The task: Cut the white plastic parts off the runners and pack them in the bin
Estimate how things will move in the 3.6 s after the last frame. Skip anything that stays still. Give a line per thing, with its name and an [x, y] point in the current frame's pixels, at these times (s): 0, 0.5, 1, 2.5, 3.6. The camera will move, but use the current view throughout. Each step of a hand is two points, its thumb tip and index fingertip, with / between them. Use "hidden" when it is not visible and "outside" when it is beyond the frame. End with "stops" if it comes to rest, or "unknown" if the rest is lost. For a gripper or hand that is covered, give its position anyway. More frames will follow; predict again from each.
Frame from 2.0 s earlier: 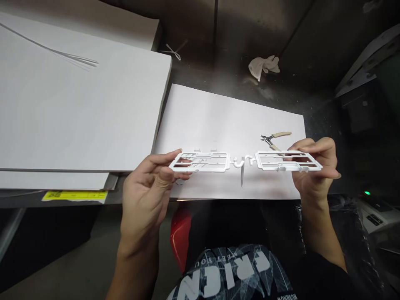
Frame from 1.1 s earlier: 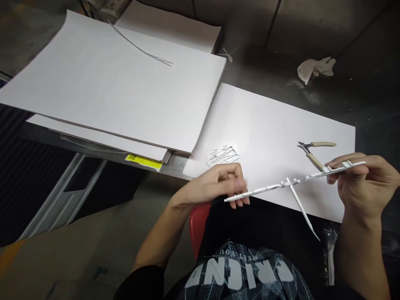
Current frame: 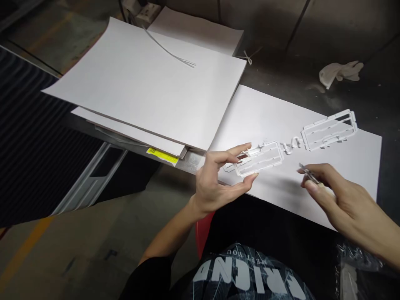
beige-handled cutters: [311, 175] [297, 169] [295, 170] [381, 206] [281, 201]
white plastic frame part: [259, 159] [264, 166] [266, 169] hidden hidden
white plastic frame part: [329, 131] [342, 140] [326, 145] [272, 195] [250, 194]
white curly plastic runner: [292, 146] [300, 153] [295, 157] [309, 197] [278, 190]
left hand: [255, 177]/[239, 162] [257, 183]/[244, 169] [261, 185]/[250, 171] [273, 212]/[279, 174] [252, 205]/[247, 188]
right hand: [307, 187]/[300, 177] [293, 178]/[291, 187] [293, 175]/[297, 192] [318, 201]/[330, 199] [276, 208]/[277, 212]

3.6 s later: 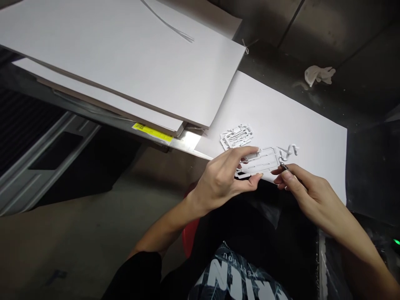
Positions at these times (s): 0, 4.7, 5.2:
beige-handled cutters: [286, 168] [347, 144] [347, 144]
left hand: [260, 174]/[259, 154] [273, 135]/[280, 102] [280, 141]/[285, 106]

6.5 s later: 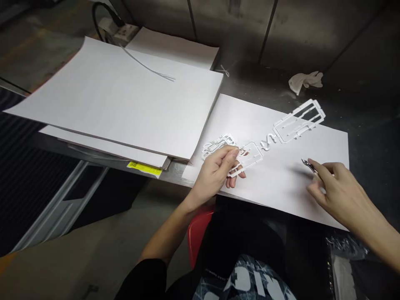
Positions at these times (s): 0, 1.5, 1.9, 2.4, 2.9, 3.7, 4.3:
beige-handled cutters: [311, 167] [282, 178] [318, 153] [298, 146] [319, 165] [337, 153] [284, 175]
white plastic frame part: [245, 158] [260, 176] [232, 158] hidden hidden hidden hidden
white plastic frame part: [299, 122] [312, 151] [313, 154] [253, 172] [295, 165] [251, 166] [257, 174]
white curly plastic runner: [269, 142] [291, 156] [295, 152] [285, 157] [281, 171] [277, 150] [281, 163]
left hand: [241, 149]/[242, 159] [260, 186]/[265, 159] [245, 170]/[238, 142] [267, 179]/[270, 172] [262, 180]/[267, 159] [267, 178]/[257, 150] [264, 182]/[262, 158]
right hand: [310, 180]/[305, 162] [281, 183]/[285, 197] [300, 157]/[310, 146] [275, 159]/[282, 152] [300, 169]/[303, 164] [327, 160]/[313, 159] [281, 184]/[287, 199]

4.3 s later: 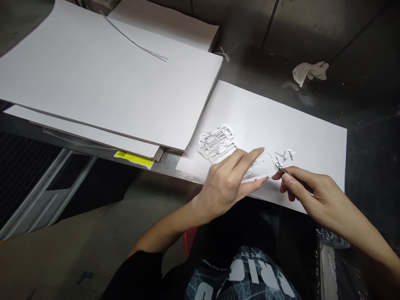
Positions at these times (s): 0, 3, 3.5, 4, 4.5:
beige-handled cutters: [283, 170] hidden [309, 163] stops
stack of white plastic parts: [217, 143] hidden hidden [309, 245] [325, 279]

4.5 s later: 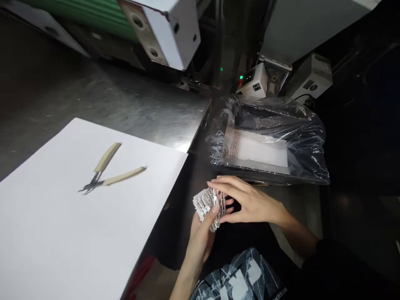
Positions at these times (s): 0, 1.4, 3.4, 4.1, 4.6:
stack of white plastic parts: [209, 207] [263, 142] [265, 157] [268, 155] hidden
left hand: [218, 203]/[219, 193] [269, 135]/[263, 144] [273, 157]/[268, 163] [276, 148]/[273, 157] unknown
right hand: [221, 223]/[207, 185] [270, 160]/[273, 157] [270, 166]/[273, 162] [273, 156]/[269, 155] [280, 168]/[280, 168]

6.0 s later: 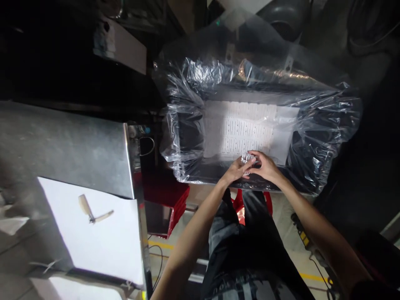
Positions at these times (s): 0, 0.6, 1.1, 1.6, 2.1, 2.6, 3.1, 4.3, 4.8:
stack of white plastic parts: [248, 161] [237, 159] [239, 158] [241, 157] [244, 159] [236, 158] [237, 159] [238, 159] [242, 159]
left hand: [256, 159]/[254, 158] [243, 151]/[242, 157] [242, 156]/[243, 154] [242, 158]/[246, 153] [247, 162]/[249, 158] [240, 155]/[243, 155] [241, 156]/[243, 156] [243, 158]/[243, 156] [247, 158]/[245, 159]
right hand: [248, 169]/[247, 154] [283, 135]/[282, 137] unknown

